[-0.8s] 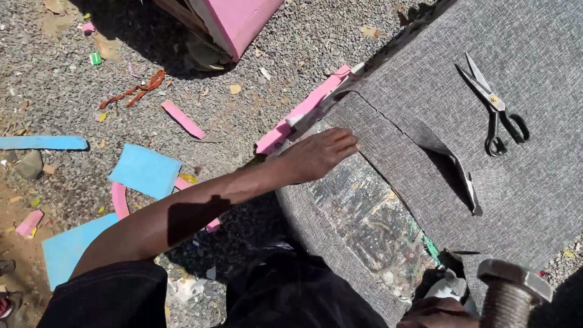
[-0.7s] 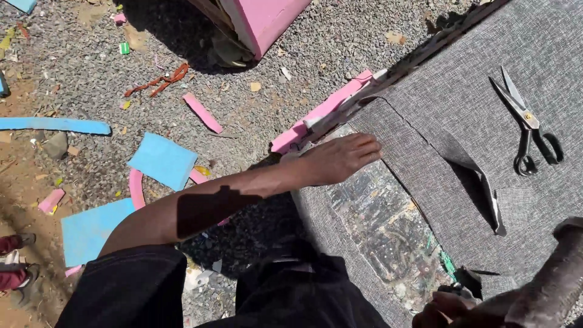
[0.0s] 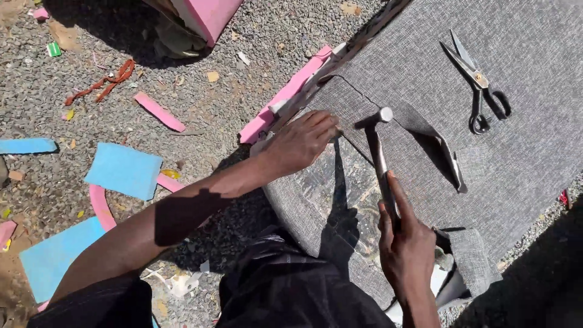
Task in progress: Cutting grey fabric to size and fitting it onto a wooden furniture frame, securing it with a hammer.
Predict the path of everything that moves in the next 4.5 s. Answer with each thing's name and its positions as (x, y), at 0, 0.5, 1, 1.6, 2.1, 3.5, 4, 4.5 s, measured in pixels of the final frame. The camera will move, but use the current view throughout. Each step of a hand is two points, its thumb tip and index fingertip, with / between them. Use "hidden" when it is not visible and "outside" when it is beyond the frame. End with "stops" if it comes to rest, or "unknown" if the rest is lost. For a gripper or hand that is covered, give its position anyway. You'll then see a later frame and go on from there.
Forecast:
metal hammer with bolt head: (378, 157) (364, 160) (375, 162) (514, 175) (362, 166) (377, 186) hidden hidden
left hand: (317, 143)/(339, 129) (321, 139)/(332, 124) (322, 138)/(335, 128) (324, 140)/(336, 130) (321, 134)/(334, 124) (275, 167)/(255, 146) (248, 152)/(247, 154) (110, 100)/(108, 111)
right hand: (382, 208)/(397, 178) (367, 206)/(373, 181) (379, 211)/(393, 183) (448, 226)/(507, 214) (367, 212)/(373, 188) (287, 171)/(284, 165) (144, 122)/(143, 119) (38, 49)/(45, 50)

